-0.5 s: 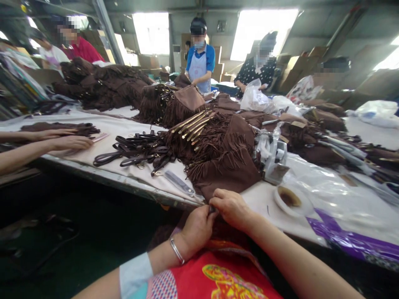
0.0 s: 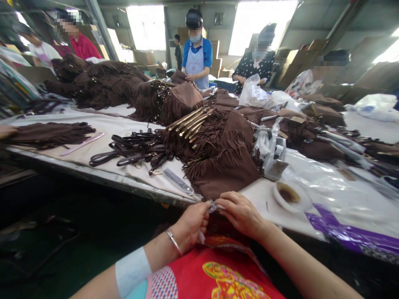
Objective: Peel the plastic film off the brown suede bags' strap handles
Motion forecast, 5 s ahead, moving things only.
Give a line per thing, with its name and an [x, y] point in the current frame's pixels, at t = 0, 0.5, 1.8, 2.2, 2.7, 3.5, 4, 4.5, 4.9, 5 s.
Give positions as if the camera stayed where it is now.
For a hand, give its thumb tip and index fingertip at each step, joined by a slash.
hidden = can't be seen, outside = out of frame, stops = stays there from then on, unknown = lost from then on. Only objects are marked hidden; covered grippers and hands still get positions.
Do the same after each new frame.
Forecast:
brown fringed suede bag with strap: [224, 177] [224, 179] [224, 180] [224, 180] [217, 179] [215, 179] [222, 176] stops
short translucent film strip: [211, 209] [209, 207] [208, 209] [208, 209] [206, 203] [206, 202] [207, 204] stops
left hand: [212, 199]/[207, 213] [210, 206]/[211, 220] [211, 204]/[210, 217] [210, 204]/[208, 214] [210, 200]/[206, 210] [209, 199]/[206, 210] [209, 203]/[207, 214] [207, 208]/[209, 217] stops
right hand: [222, 208]/[215, 204] [216, 204]/[214, 207] [212, 211]/[216, 214] [219, 221]/[212, 213] [302, 162]/[299, 166] [278, 168]/[275, 171] [239, 198]/[243, 209] [207, 207]/[212, 217] stops

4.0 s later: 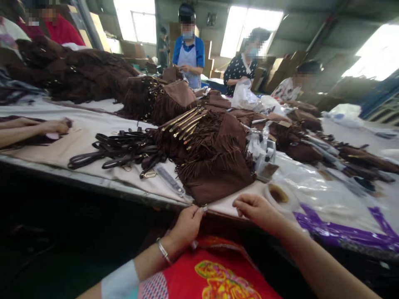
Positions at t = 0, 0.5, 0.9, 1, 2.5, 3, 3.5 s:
brown fringed suede bag with strap: [218, 180] [216, 182] [215, 182] [216, 182] [218, 188] stops
short translucent film strip: [203, 210] [203, 214] [202, 213] [202, 213] [203, 226] [214, 245] [212, 224]
left hand: [205, 209]/[203, 221] [203, 215]/[206, 223] [202, 214]/[206, 222] [202, 215]/[206, 222] [204, 218]/[206, 232] [214, 221]/[212, 233] [211, 224]/[208, 232]
right hand: [235, 203]/[239, 214] [204, 213]/[209, 224] [204, 212]/[209, 222] [204, 212]/[209, 223] [208, 221]/[208, 229] [216, 226]/[216, 231] [214, 227]/[214, 230]

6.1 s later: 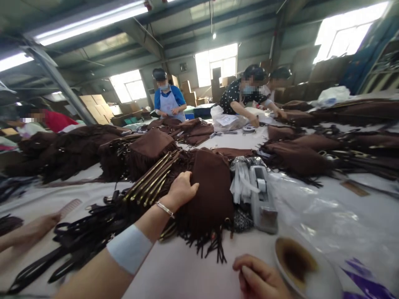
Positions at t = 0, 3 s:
stack of brown fringed suede bags: [199, 193] [177, 198]
right hand: [242, 269]/[234, 273] [209, 192]/[206, 194]

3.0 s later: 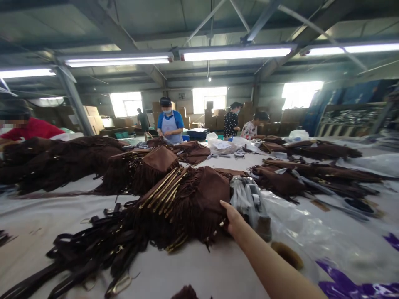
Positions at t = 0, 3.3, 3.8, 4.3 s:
stack of brown fringed suede bags: [198, 202] [114, 179] [183, 223] [188, 218]
right hand: [218, 202]/[215, 204] [213, 135]/[202, 126] [195, 207]/[196, 196] [211, 279]/[184, 265]

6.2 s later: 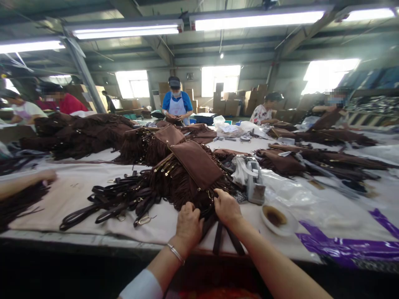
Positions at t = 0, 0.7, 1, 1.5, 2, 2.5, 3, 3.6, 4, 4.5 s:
long translucent film strip: hidden hidden hidden hidden hidden [218, 214] [219, 255] [238, 258] [220, 266] [223, 265]
left hand: [203, 219]/[201, 216] [202, 220]/[201, 231] [215, 220]/[212, 233] [212, 210]/[213, 216] [212, 212]/[214, 217] [207, 211]/[213, 222] [206, 223]/[207, 218] [210, 221]/[204, 220] [204, 213]/[204, 214] [204, 214]/[202, 217]
right hand: [216, 198]/[213, 193] [212, 213]/[210, 221] [215, 213]/[215, 221] [264, 223]/[264, 217] [253, 169]/[256, 165] [219, 216]/[217, 209] [234, 282]/[224, 254] [262, 285]/[254, 283] outside/[233, 291] [227, 243]/[224, 250]

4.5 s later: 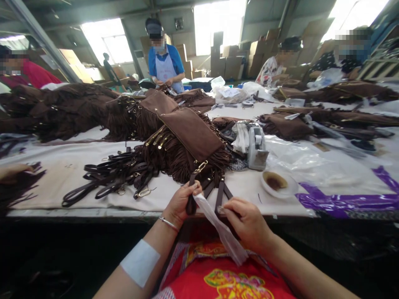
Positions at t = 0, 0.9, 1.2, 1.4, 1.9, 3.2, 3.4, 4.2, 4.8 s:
long translucent film strip: [221, 229] [215, 214] [209, 217] [211, 221] [212, 226] [199, 217] [198, 213] [208, 210] [216, 219]
left hand: [200, 185]/[198, 188] [207, 185]/[203, 186] [210, 187]/[206, 187] [213, 189]/[210, 191] [208, 190]/[208, 191] [207, 200]/[207, 200] [205, 195]/[205, 194] [210, 191]/[211, 189] [207, 196]/[210, 199]
right hand: [225, 210]/[222, 216] [281, 253]/[277, 257] [259, 224]/[251, 225] [219, 210]/[220, 202] [214, 196]/[212, 197] [215, 184]/[217, 188] [215, 182]/[220, 189] [214, 186]/[210, 192] [217, 197]/[219, 202]

